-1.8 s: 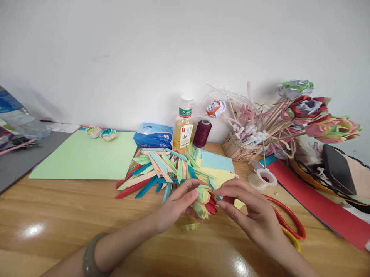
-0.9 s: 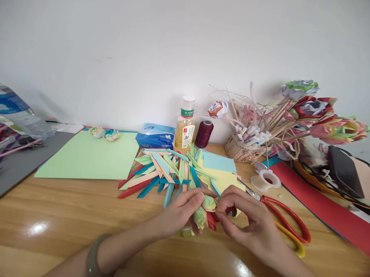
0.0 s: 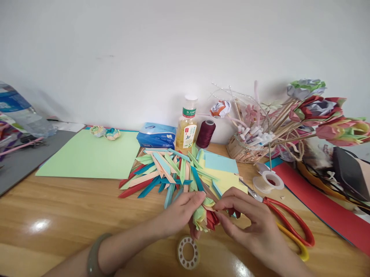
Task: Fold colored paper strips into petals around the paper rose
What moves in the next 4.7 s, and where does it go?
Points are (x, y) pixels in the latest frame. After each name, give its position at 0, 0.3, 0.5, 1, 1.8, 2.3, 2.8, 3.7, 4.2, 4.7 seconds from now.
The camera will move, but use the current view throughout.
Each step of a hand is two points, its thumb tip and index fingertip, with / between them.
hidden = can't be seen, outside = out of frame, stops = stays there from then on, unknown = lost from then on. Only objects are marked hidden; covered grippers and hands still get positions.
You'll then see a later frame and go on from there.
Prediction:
red and green paper rose: (205, 215) (205, 216) (205, 217) (205, 208) (208, 191) (209, 193) (204, 194) (204, 203) (201, 199) (202, 202)
left hand: (209, 190)/(210, 210) (209, 191)/(208, 214) (209, 191)/(207, 216) (204, 184)/(211, 196) (203, 191)/(206, 175) (203, 198)/(207, 177) (210, 205)/(205, 181) (203, 216)/(215, 193) (198, 209)/(212, 186) (196, 206)/(215, 195)
right hand: (219, 210)/(215, 214) (217, 209)/(219, 221) (216, 208)/(219, 217) (225, 208)/(227, 218) (223, 201)/(219, 200) (226, 204)/(219, 210) (224, 205)/(219, 205) (219, 212)/(214, 215) (212, 208)/(208, 216) (210, 205)/(205, 208)

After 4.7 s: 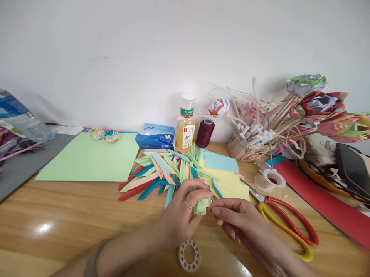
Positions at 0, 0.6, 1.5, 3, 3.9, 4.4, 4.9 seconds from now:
red and green paper rose: (202, 204) (202, 204) (204, 208) (206, 212) (205, 194) (202, 196) (201, 195)
left hand: (196, 207)/(214, 196) (199, 207)/(213, 191) (199, 208)/(215, 199) (204, 215)/(221, 205) (200, 198)/(203, 172) (202, 197)/(202, 181) (195, 190)/(201, 181)
right hand: (210, 206)/(205, 210) (210, 207)/(206, 209) (213, 210)/(206, 207) (210, 212)/(210, 218) (216, 204)/(215, 212) (213, 206)/(207, 207) (211, 208)/(205, 213)

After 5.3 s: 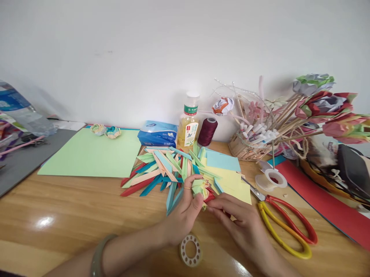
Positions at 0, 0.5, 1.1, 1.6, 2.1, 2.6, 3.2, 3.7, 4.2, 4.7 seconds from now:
left hand: (200, 190)/(202, 179) (203, 189)/(206, 178) (206, 204)/(208, 182) (203, 208)/(207, 180) (205, 209)/(207, 179) (204, 208)/(207, 180) (205, 210)/(206, 181) (206, 208)/(205, 181) (206, 211)/(206, 182) (205, 208)/(204, 181)
right hand: (210, 205)/(202, 209) (212, 200)/(208, 207) (210, 206)/(206, 209) (214, 206)/(205, 205) (212, 207)/(205, 207) (216, 208)/(206, 204) (217, 206)/(209, 205) (215, 207)/(208, 206) (215, 206)/(211, 211) (216, 207)/(205, 206)

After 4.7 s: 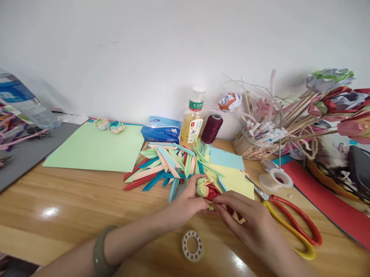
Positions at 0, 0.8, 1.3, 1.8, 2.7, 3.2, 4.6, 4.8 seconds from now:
red and green paper rose: (207, 191) (208, 193) (207, 192) (207, 191) (208, 194) (210, 195) (214, 194) (214, 195)
left hand: (208, 205)/(208, 178) (208, 208)/(209, 180) (207, 207)/(208, 179) (209, 210)/(207, 177) (206, 217)/(207, 179) (204, 215)/(211, 181) (210, 176)/(218, 180) (214, 182)/(220, 181)
right hand: (220, 205)/(209, 203) (216, 207)/(213, 211) (216, 205)/(211, 209) (218, 203)/(211, 206) (214, 203)/(215, 209) (244, 202)/(234, 196) (229, 200)/(223, 198) (228, 202)/(221, 202)

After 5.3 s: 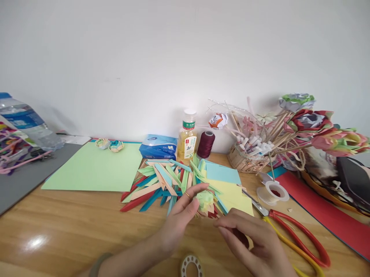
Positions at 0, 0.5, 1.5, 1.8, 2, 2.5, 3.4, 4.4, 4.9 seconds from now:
red and green paper rose: (206, 205) (207, 204) (209, 210) (209, 210) (209, 210) (209, 211) (211, 214) (213, 208) (210, 207)
left hand: (199, 198)/(207, 187) (204, 213)/(210, 195) (209, 222)/(213, 205) (209, 223)/(213, 204) (210, 223)/(212, 203) (210, 225)/(214, 205) (212, 227)/(217, 211) (209, 220)/(207, 184) (210, 218)/(212, 189)
right hand: (219, 225)/(214, 231) (217, 212)/(213, 219) (219, 211)/(213, 216) (218, 213)/(214, 217) (219, 212)/(215, 219) (218, 212)/(216, 221) (217, 212)/(218, 222) (222, 220)/(222, 225) (219, 216)/(207, 213)

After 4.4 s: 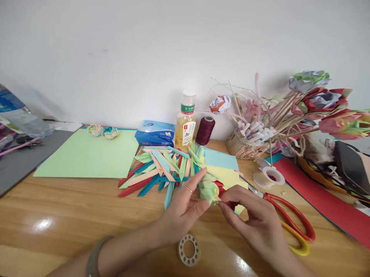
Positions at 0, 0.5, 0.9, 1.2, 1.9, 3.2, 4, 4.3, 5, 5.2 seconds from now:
red and green paper rose: (212, 192) (209, 191) (210, 194) (212, 197) (209, 196) (207, 211) (208, 213) (207, 198) (209, 189) (207, 201)
left hand: (208, 203)/(206, 170) (209, 202)/(212, 174) (209, 204)/(212, 177) (212, 206)/(215, 180) (211, 205)/(213, 178) (201, 183)/(221, 197) (201, 181)/(220, 198) (199, 179)/(215, 192) (206, 198)/(207, 171) (193, 172)/(205, 174)
right hand: (221, 203)/(220, 208) (218, 199)/(206, 197) (216, 199)/(209, 204) (213, 199)/(212, 206) (210, 197)/(214, 206) (227, 216)/(214, 205) (224, 232)/(210, 199) (226, 205)/(218, 203) (224, 194)/(221, 199) (225, 204)/(220, 209)

